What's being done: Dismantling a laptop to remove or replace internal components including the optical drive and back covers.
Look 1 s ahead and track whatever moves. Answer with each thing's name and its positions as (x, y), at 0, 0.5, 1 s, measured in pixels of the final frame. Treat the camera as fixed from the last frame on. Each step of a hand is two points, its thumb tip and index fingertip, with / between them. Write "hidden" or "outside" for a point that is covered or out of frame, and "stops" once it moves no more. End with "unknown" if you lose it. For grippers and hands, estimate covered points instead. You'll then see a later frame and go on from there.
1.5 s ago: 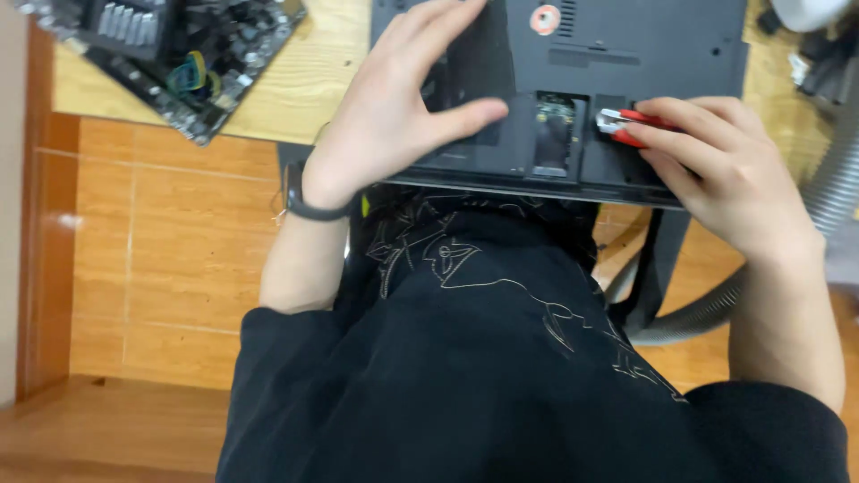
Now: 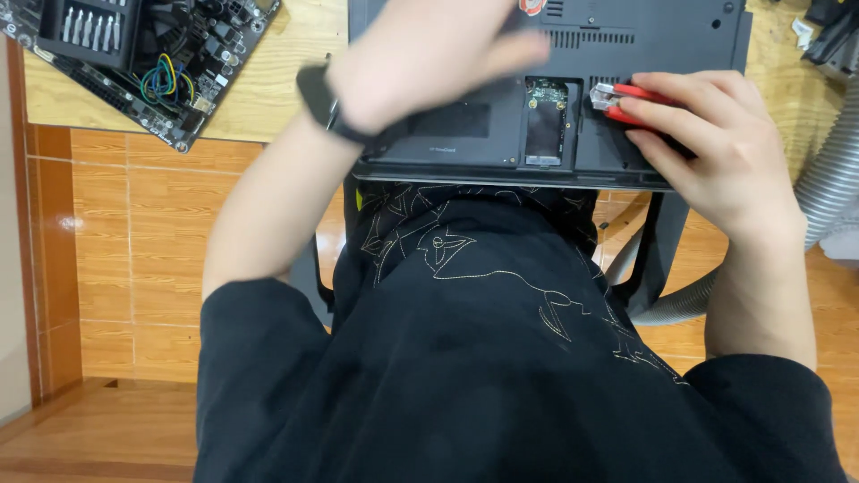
red-handled cutting pliers: (620, 102) (571, 129) (583, 124)
left hand: (530, 68)/(516, 20) (483, 174)/(502, 57) (433, 152)/(455, 88)
right hand: (637, 132)/(627, 103) (604, 152)/(579, 125) (611, 151)/(591, 122)

